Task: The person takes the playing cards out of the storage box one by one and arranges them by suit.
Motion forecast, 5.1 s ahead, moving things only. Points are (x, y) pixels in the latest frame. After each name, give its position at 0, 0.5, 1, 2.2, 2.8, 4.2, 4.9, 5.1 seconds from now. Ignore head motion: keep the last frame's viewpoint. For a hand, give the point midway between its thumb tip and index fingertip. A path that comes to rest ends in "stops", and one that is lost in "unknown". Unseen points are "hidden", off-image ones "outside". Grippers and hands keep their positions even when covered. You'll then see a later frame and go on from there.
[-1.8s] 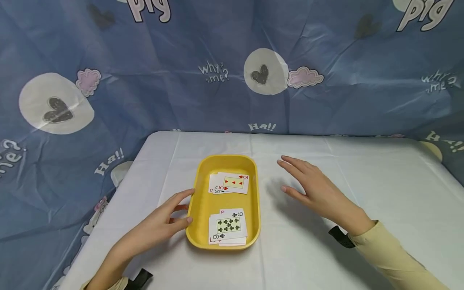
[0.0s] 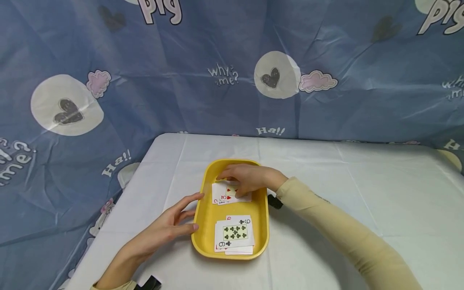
three of hearts card: (233, 193) (228, 193) (226, 189) (262, 175) (284, 188) hidden hidden hidden
right hand: (221, 190) (216, 192) (219, 179) (262, 166) (283, 179) (230, 182) (219, 189) (219, 192)

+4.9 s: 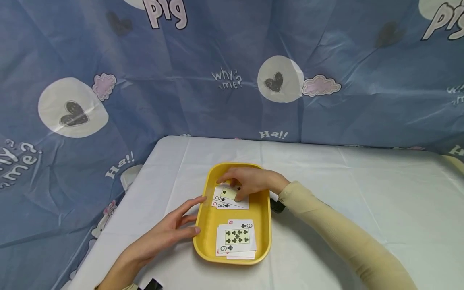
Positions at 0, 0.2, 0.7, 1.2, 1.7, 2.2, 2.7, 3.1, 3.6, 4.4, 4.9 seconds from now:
two of clubs card: (231, 194) (231, 195) (228, 200) (227, 191) (228, 169) (246, 161) (277, 167) (301, 176) (316, 191) (318, 197) (317, 195)
right hand: (222, 192) (221, 195) (221, 198) (219, 180) (229, 157) (250, 150) (281, 157) (304, 166) (316, 181) (318, 184) (288, 175)

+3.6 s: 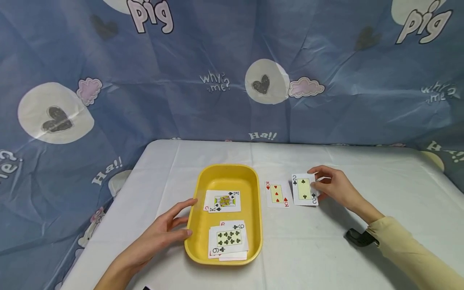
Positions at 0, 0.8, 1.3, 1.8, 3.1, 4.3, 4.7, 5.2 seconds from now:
right hand: (304, 180) (306, 183) (277, 175) (231, 183) (211, 201) (212, 203) (214, 201) (208, 193)

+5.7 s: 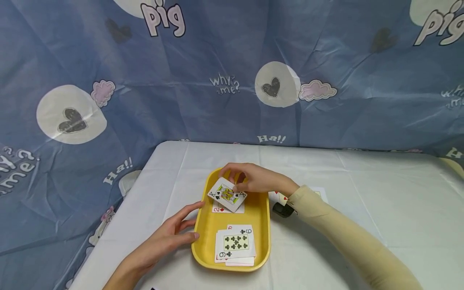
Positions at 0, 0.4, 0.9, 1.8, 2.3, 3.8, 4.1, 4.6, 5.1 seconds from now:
king of spades card: (228, 194) (241, 186) (281, 182) (347, 198) (349, 202) stops
right hand: (221, 184) (241, 174) (280, 172) (346, 191) (345, 195) (227, 196) (219, 196) (218, 207) (219, 209)

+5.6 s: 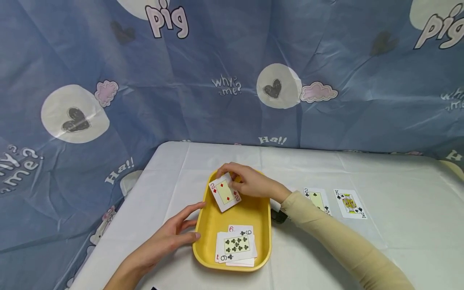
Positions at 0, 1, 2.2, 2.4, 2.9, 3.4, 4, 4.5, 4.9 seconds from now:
two of diamonds card: (225, 193) (238, 179) (331, 183) (340, 186) (367, 193) (389, 203) (384, 205) stops
right hand: (219, 181) (237, 165) (331, 169) (339, 172) (365, 181) (385, 190) (378, 194) (379, 185) (357, 181)

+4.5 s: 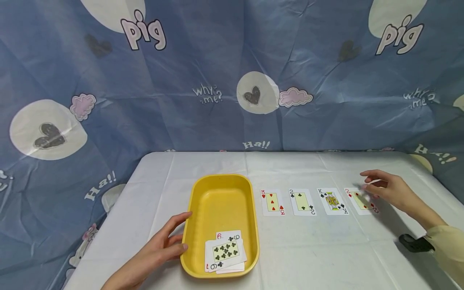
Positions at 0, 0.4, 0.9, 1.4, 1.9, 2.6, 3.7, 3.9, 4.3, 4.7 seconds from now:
nine of clubs card: (225, 251) (225, 251) (225, 251) (225, 251) (225, 251) (225, 251) (218, 255) (213, 245) (211, 231) (211, 217)
right hand: (356, 182) (336, 178) (303, 180) (267, 191) (233, 212) (209, 235) (205, 251) (203, 241) (201, 220) (203, 203)

